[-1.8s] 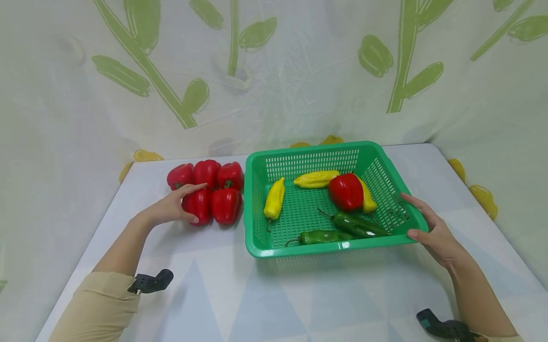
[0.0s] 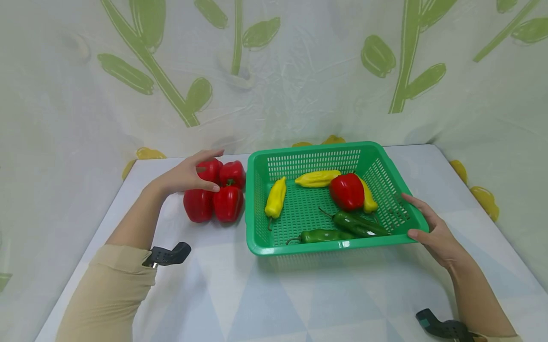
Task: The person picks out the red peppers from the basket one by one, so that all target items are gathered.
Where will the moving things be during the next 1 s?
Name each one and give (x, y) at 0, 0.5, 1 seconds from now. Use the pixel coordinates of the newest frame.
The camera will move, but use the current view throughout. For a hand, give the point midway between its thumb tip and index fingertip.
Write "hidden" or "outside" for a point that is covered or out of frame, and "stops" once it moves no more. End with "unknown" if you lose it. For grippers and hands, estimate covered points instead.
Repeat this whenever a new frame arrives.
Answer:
left hand: (219, 171) (237, 161) (257, 151)

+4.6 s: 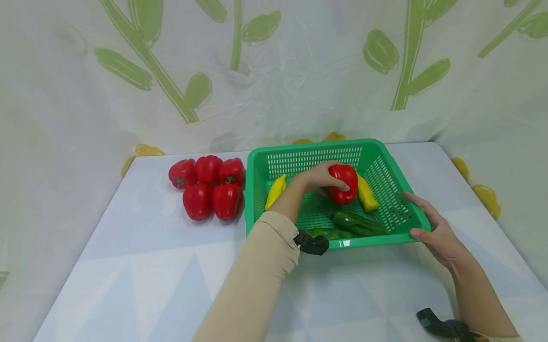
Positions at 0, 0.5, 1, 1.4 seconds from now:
red bell pepper: (342, 184) (334, 180) (325, 177) (314, 172)
left hand: (345, 179) (339, 174) (329, 172) (318, 167)

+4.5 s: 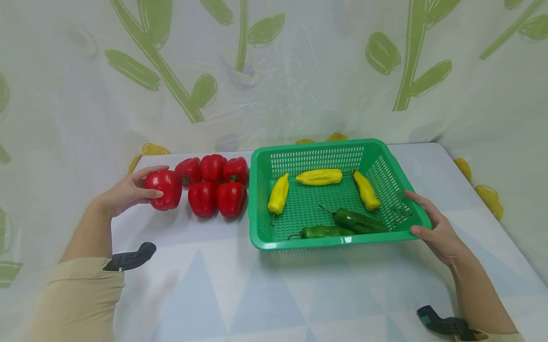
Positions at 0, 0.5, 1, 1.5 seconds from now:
red bell pepper: (163, 189) (170, 201) (174, 201) (175, 198)
left hand: (164, 182) (171, 195) (173, 193) (162, 189)

